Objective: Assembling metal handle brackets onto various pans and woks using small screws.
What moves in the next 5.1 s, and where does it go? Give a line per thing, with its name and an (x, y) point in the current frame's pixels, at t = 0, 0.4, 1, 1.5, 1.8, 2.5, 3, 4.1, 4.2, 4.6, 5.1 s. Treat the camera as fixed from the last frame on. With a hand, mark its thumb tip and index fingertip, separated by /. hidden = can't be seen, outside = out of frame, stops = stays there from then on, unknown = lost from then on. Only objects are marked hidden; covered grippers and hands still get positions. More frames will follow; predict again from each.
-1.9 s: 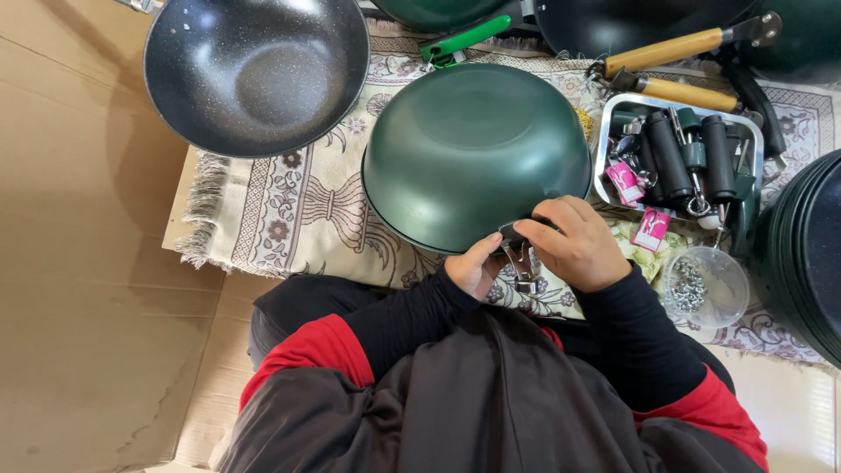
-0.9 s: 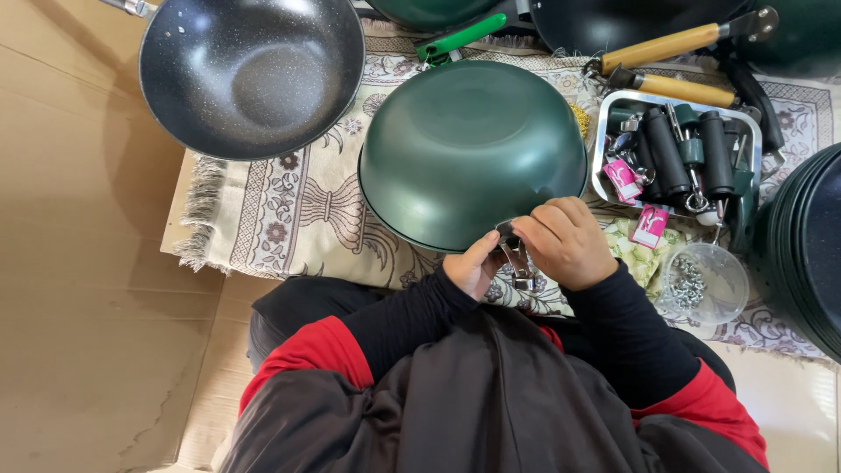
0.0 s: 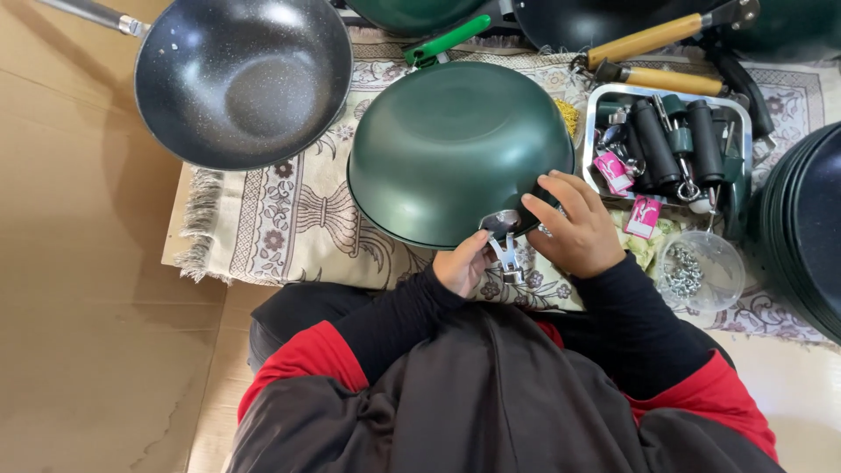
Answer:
green wok without handle: (460, 154) (468, 152) (483, 150) (491, 147) (490, 147) (487, 148) (479, 150) (463, 144) (460, 144) stops
left hand: (500, 228)/(495, 221) (521, 305)/(516, 293) (497, 230)/(520, 219) (508, 234)/(527, 227) (502, 234)/(518, 220) (502, 238)/(517, 221) (498, 228)/(512, 222) (487, 229)/(481, 225) stops
right hand: (527, 213)/(523, 199) (539, 209)/(530, 189) (539, 218)/(532, 199) (718, 248)/(714, 236) (688, 265)/(683, 262) (668, 267)/(667, 267) (689, 268)/(693, 265) (544, 227)/(550, 218) (542, 238)/(548, 228) (501, 223)/(492, 211) (495, 220)/(488, 206)

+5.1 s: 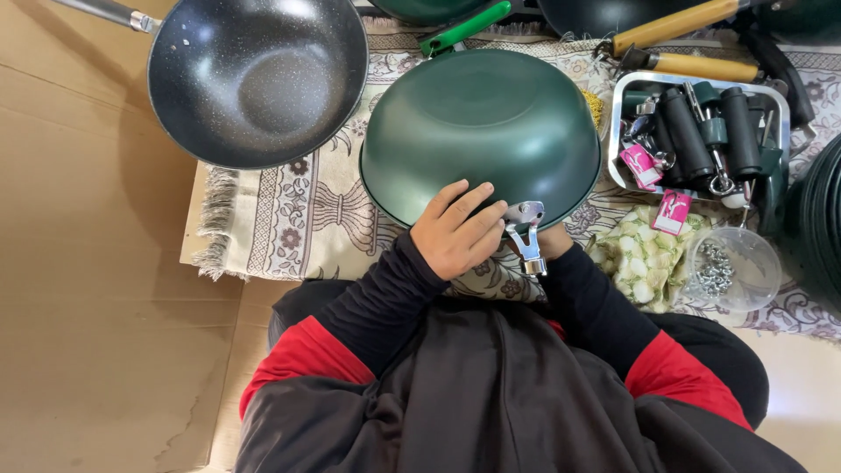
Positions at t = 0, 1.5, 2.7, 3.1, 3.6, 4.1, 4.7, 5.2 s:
metal handle bracket: (527, 230) (529, 226) (523, 228) (525, 228) (522, 227) (522, 227) (514, 220) (511, 221)
left hand: (509, 224)/(500, 222) (514, 220)/(504, 219) (505, 216)/(508, 206) (510, 218)/(512, 212) stops
right hand: (516, 216)/(509, 202) (554, 241)/(551, 221) (557, 264)/(553, 238) (523, 251)/(517, 223) (511, 246)/(504, 216) (553, 229)/(516, 205) (519, 224)/(515, 224) (511, 222)/(509, 216)

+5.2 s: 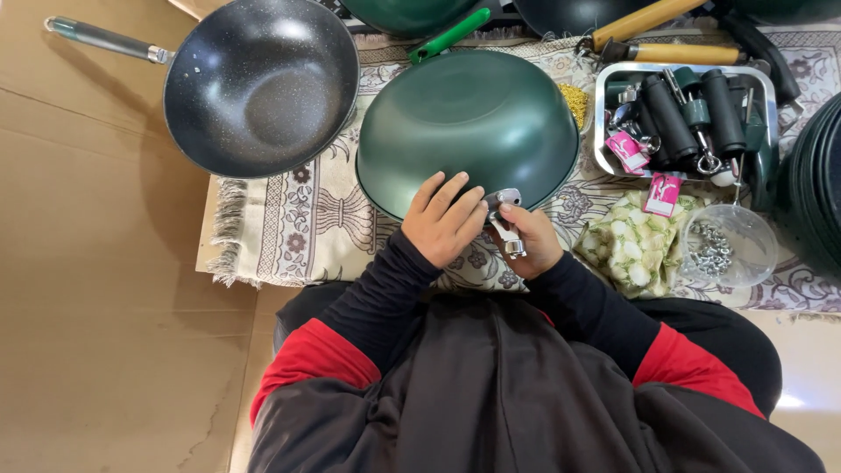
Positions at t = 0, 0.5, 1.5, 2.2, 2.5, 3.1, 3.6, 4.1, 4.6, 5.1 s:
green wok without handle: (468, 135) (472, 137) (489, 124) stops
metal handle bracket: (505, 218) (503, 214) (495, 193) (497, 197) stops
left hand: (489, 210)/(485, 203) (492, 205)/(487, 199) (463, 181)/(464, 187) (465, 193)/(469, 189) stops
right hand: (501, 218)/(498, 212) (501, 216)/(499, 214) (686, 210)/(682, 204) (700, 237)/(696, 233) (692, 239)/(689, 233) (687, 239)/(688, 234) (698, 241)/(695, 234) (703, 246)/(695, 237) (698, 240)/(696, 231) (693, 239)/(689, 230)

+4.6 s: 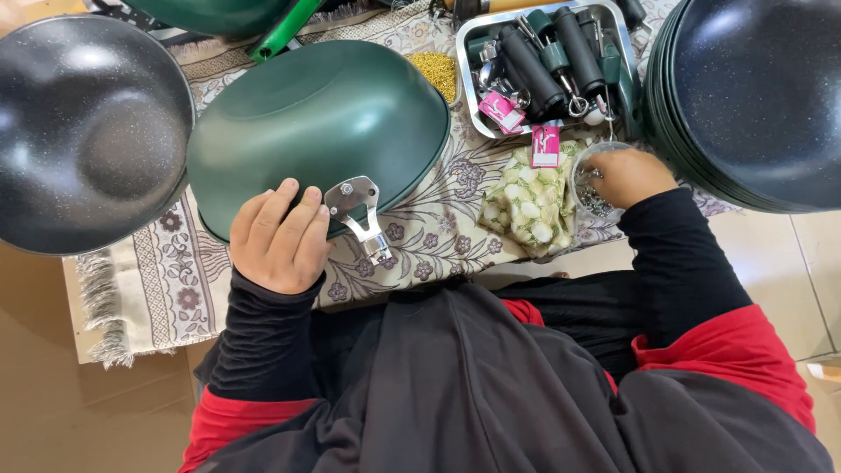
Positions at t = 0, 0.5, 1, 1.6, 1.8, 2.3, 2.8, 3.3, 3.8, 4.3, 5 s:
green wok without handle: (318, 137) (318, 136) (308, 139) (264, 171) (255, 172) (225, 171) (212, 169) stops
metal handle bracket: (357, 212) (357, 212) (355, 213) (341, 224) (336, 218) (324, 228) (323, 234) stops
left hand: (315, 219)/(328, 209) (315, 218)/(327, 210) (313, 213)/(321, 219) (308, 222)/(311, 223) (305, 220)/(308, 212) (309, 217)/(293, 217) (301, 205)/(282, 218) (291, 220)/(288, 216) (291, 220)/(296, 209) (291, 224)/(295, 216) (295, 220)/(293, 220)
right hand: (591, 178)/(589, 169) (588, 178)/(583, 170) (587, 181)/(591, 176) (583, 177)/(589, 165) (521, 186)/(522, 175) (339, 194)/(328, 188) (325, 198)/(322, 191) (331, 201)/(329, 194) (330, 203)/(326, 194) (332, 203)/(330, 194) (332, 201)/(323, 187)

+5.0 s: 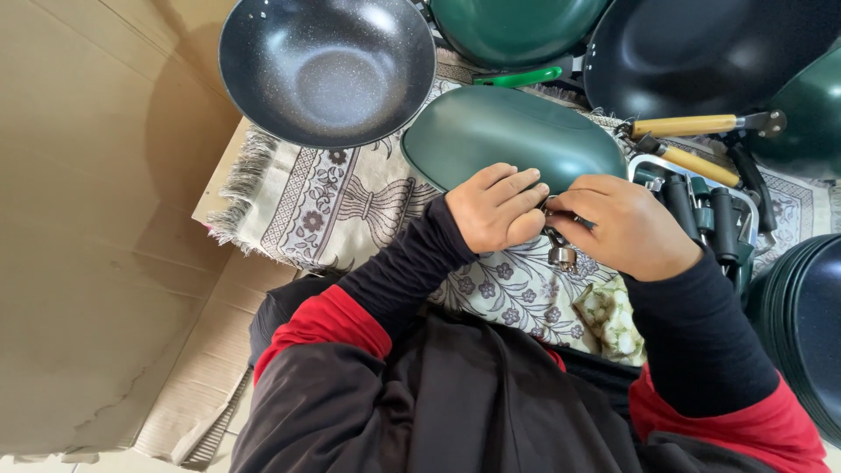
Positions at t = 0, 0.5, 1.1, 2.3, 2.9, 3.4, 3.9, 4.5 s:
green wok without handle: (514, 148) (514, 150) (516, 155) (570, 150) (587, 146) (588, 147) (589, 143) (557, 146)
metal handle bracket: (560, 242) (561, 244) (563, 226) (587, 209) (585, 209) (584, 210) (587, 208) (580, 212)
left hand: (543, 217)/(532, 216) (545, 216)/(531, 215) (546, 218)/(540, 212) (565, 190)/(554, 197) (557, 185)/(547, 199) (559, 198)/(548, 198) (564, 181)/(551, 197) (555, 200)/(545, 203)
right hand: (552, 219)/(552, 206) (546, 221)/(549, 210) (592, 218)/(588, 214) (734, 304)/(727, 297) (695, 337)/(682, 315) (704, 329)/(691, 323) (684, 333)/(687, 334) (691, 313)/(695, 315)

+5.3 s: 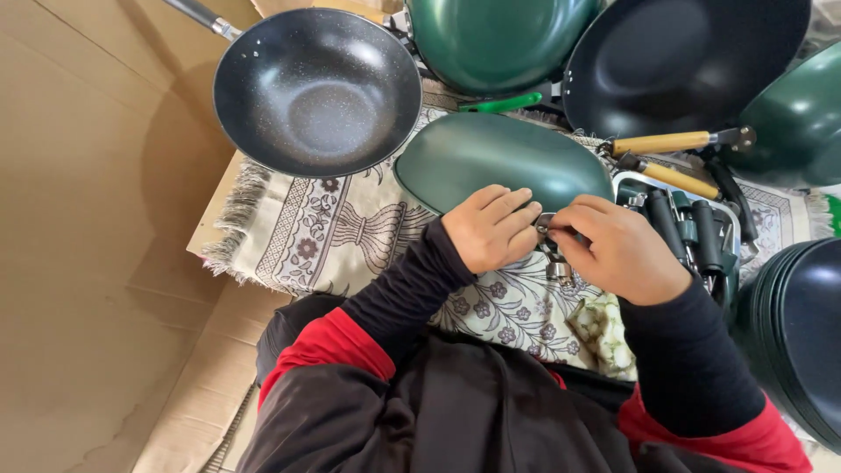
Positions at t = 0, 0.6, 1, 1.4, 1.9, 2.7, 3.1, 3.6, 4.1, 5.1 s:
right hand: (557, 227)/(554, 224) (551, 226)/(548, 225) (552, 232)/(553, 230) (575, 241)/(550, 245) (569, 239)/(551, 243) (562, 250)/(553, 249) (573, 243)/(557, 240) (567, 258)/(551, 251) (558, 251)/(565, 265) (566, 244)/(571, 256)

